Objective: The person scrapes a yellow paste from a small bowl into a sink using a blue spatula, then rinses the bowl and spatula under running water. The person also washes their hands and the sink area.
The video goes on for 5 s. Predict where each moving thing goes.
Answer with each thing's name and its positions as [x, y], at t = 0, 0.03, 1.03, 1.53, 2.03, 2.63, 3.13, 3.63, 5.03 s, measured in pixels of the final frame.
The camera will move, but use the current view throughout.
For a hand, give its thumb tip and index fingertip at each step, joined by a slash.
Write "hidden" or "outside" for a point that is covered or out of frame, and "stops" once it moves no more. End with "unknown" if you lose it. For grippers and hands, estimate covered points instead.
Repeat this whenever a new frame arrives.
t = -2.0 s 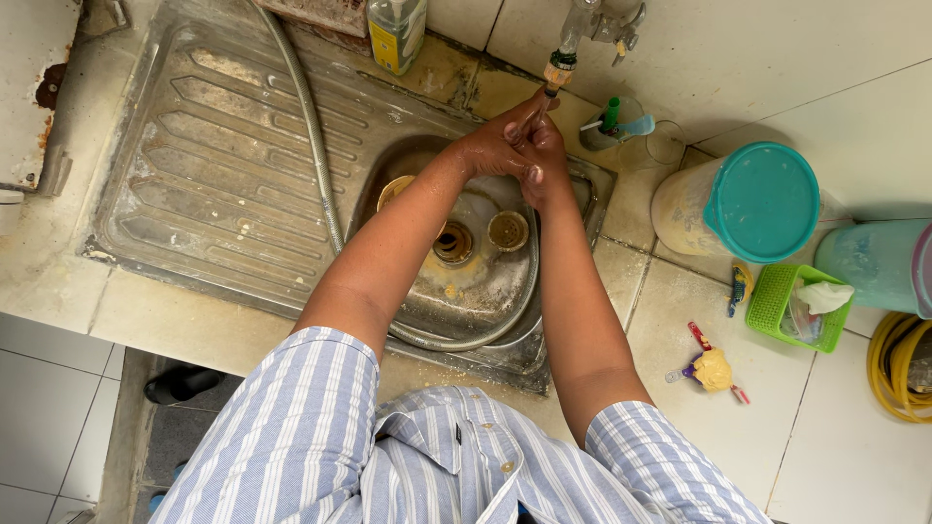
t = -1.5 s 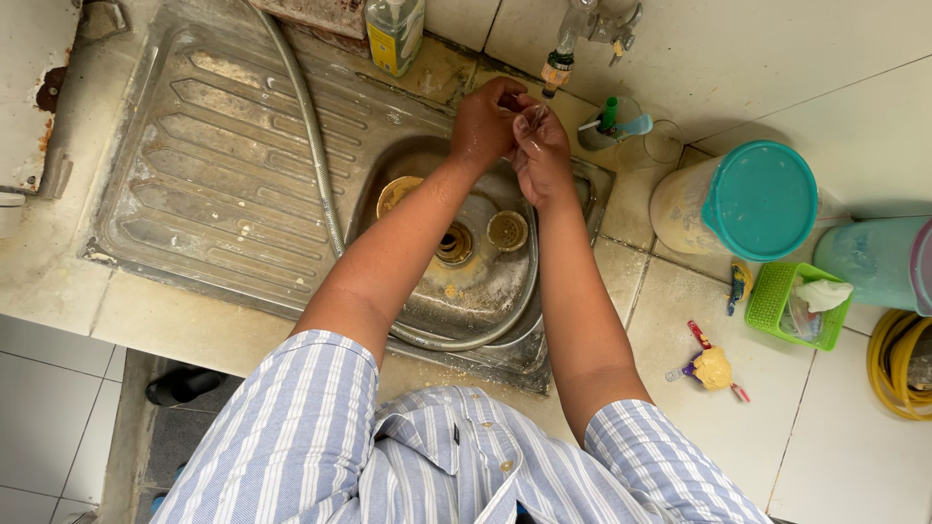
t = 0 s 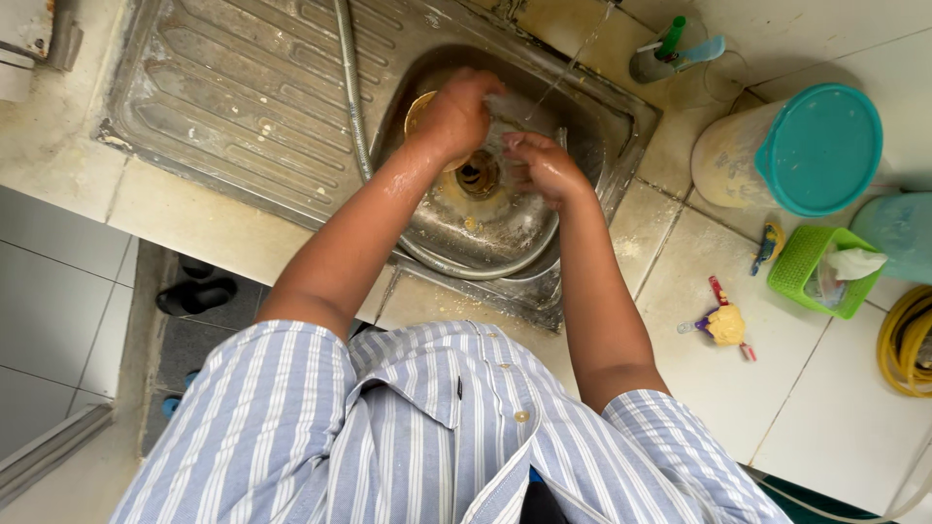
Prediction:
small orange plastic bowl: [425, 116] [425, 116] [543, 128] [552, 141] [560, 141] [564, 142] [588, 91] [581, 85] [574, 89]
left hand: [485, 107]/[498, 89] [468, 114]/[480, 92] [518, 138]/[517, 119] [522, 127]/[515, 127] [535, 119]/[536, 107] [544, 118]/[541, 112] [542, 85]/[551, 86] [546, 75]/[540, 76] [542, 75]/[535, 75]
right hand: [522, 143]/[510, 140] [514, 152]/[506, 147] [560, 227]/[562, 211] [564, 234]/[565, 221] [565, 235]/[568, 222] [568, 236]/[570, 225] [593, 167]/[605, 153] [617, 80]/[603, 66] [598, 91]/[587, 77]

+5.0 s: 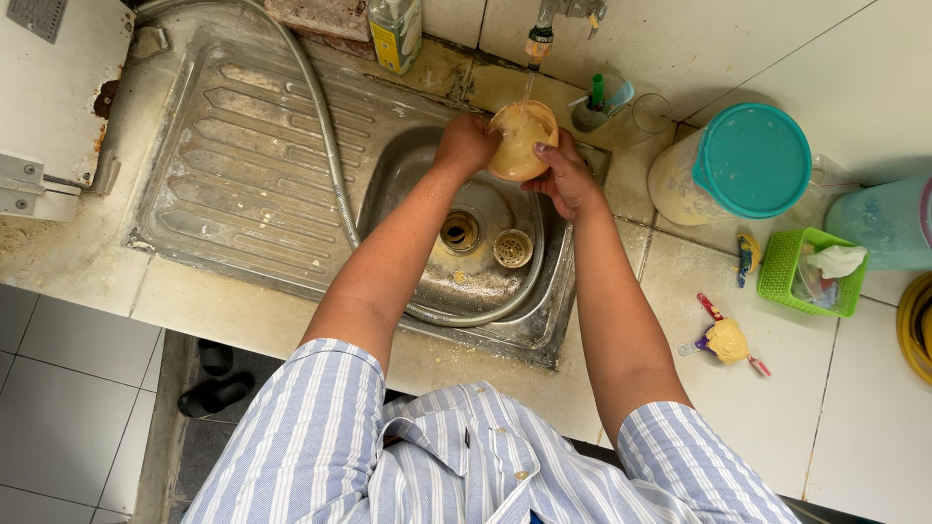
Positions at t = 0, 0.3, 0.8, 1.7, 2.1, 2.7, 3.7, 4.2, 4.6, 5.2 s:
small orange plastic bowl: [521, 141] [521, 148] [520, 154] [520, 152] [521, 158] [517, 159] [519, 162] [513, 148] [519, 149] [493, 149]
left hand: [498, 135]/[493, 136] [494, 139]/[493, 133] [504, 142]/[496, 138] [503, 138]/[497, 134] [510, 142]/[500, 144] [514, 148]/[510, 132] [515, 135]/[506, 127] [498, 122]/[492, 129] [498, 125]/[492, 135] [471, 132]/[479, 116]
right hand: [546, 139]/[537, 130] [550, 133]/[537, 144] [552, 124]/[537, 145] [547, 130]/[535, 145] [548, 131]/[535, 150] [547, 125]/[527, 141] [546, 121]/[531, 140] [553, 121]/[531, 123] [561, 128]/[543, 130] [525, 109]/[520, 117]

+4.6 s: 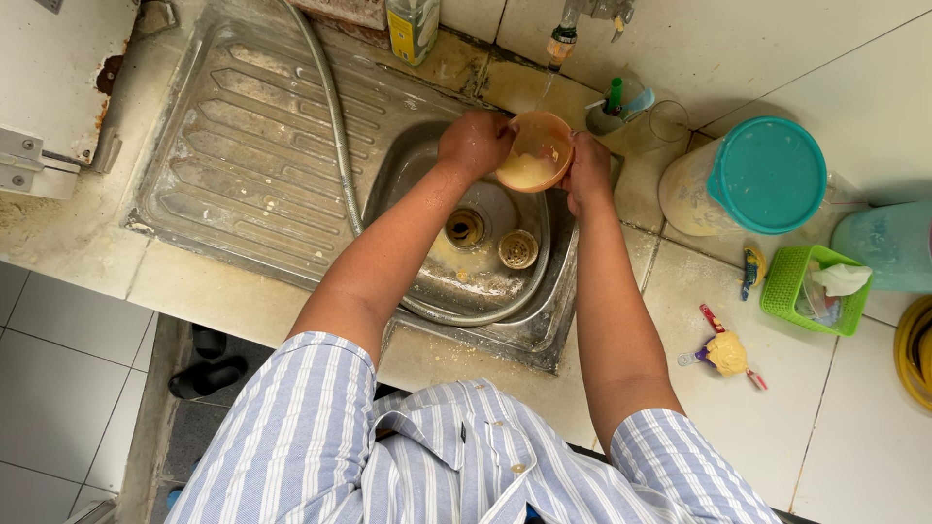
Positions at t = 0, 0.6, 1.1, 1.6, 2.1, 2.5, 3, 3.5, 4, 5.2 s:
small orange plastic bowl: [533, 151] [507, 150] [471, 169] [493, 168] [512, 144] [533, 123] [512, 191] [519, 183] [533, 121] [512, 114]
left hand: [515, 126]/[507, 135] [487, 131]/[494, 116] [437, 156]/[456, 152] [464, 149]/[475, 145] [486, 124]/[494, 120] [495, 105]/[524, 107] [443, 154]/[456, 160] [425, 185]/[431, 185] [458, 161]/[460, 155] [488, 106]/[512, 112]
right hand: [577, 133]/[558, 134] [541, 112]/[536, 120] [534, 89]/[521, 82] [535, 139]/[533, 130] [543, 118]/[542, 132] [556, 126]/[546, 116] [520, 193]/[538, 162] [509, 200]/[543, 162] [567, 122]/[536, 123] [578, 140]/[548, 145]

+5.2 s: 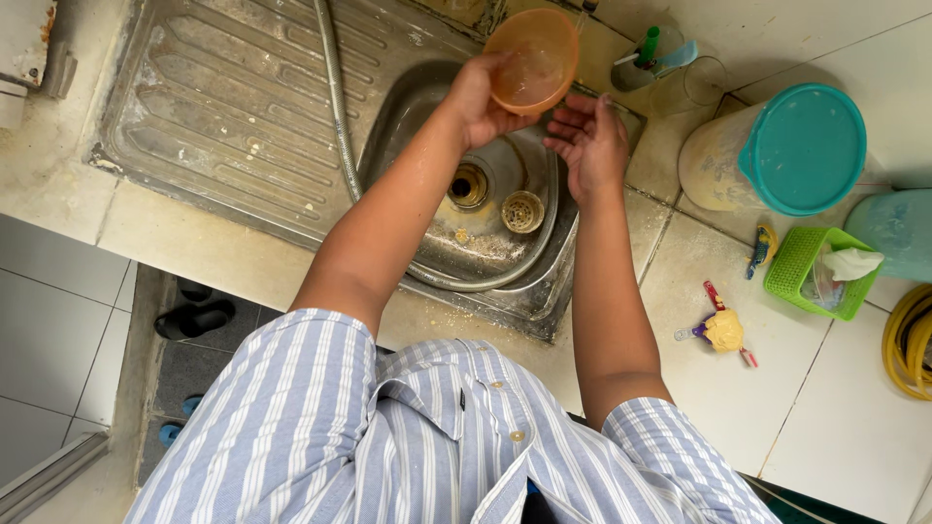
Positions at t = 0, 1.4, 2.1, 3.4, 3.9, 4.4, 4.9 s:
small orange plastic bowl: [532, 61] [424, 160] [521, 108] [517, 34] [498, 50] outside outside
left hand: [506, 49]/[531, 59] [390, 151]/[401, 139] [493, 89]/[502, 82] [484, 20]/[493, 17] [467, 64]/[478, 13] [484, 9]/outside [504, 68]/[526, 63]
right hand: [604, 96]/[569, 101] [493, 154]/[498, 150] outside/[550, 24] [567, 167]/[547, 166] [515, 98]/[496, 89] [551, 88]/[537, 80] [559, 9]/[539, 28]

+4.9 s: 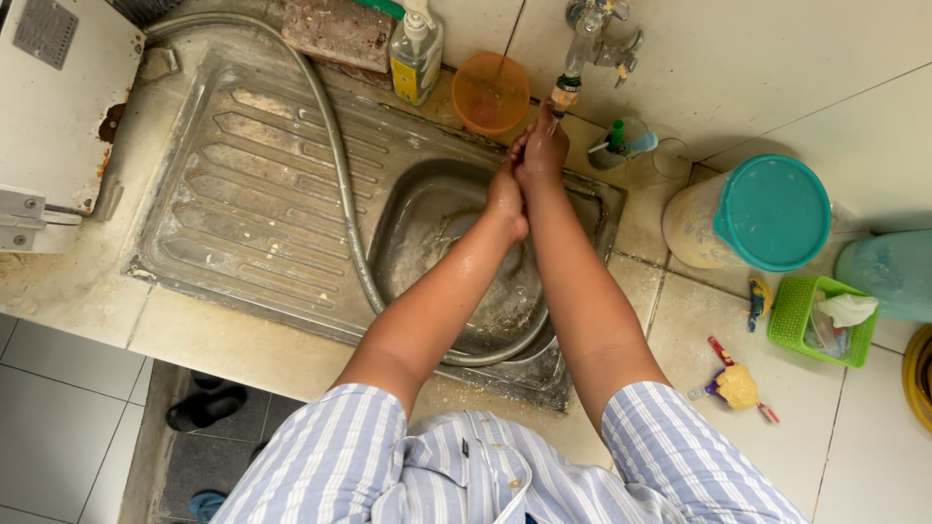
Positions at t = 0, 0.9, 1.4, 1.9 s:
left hand: [503, 154]/[521, 149] [546, 171]/[555, 170] [499, 231]/[491, 219] [536, 114]/[520, 112]
right hand: [545, 107]/[530, 122] [599, 25]/[614, 33] [518, 224]/[521, 216] unknown

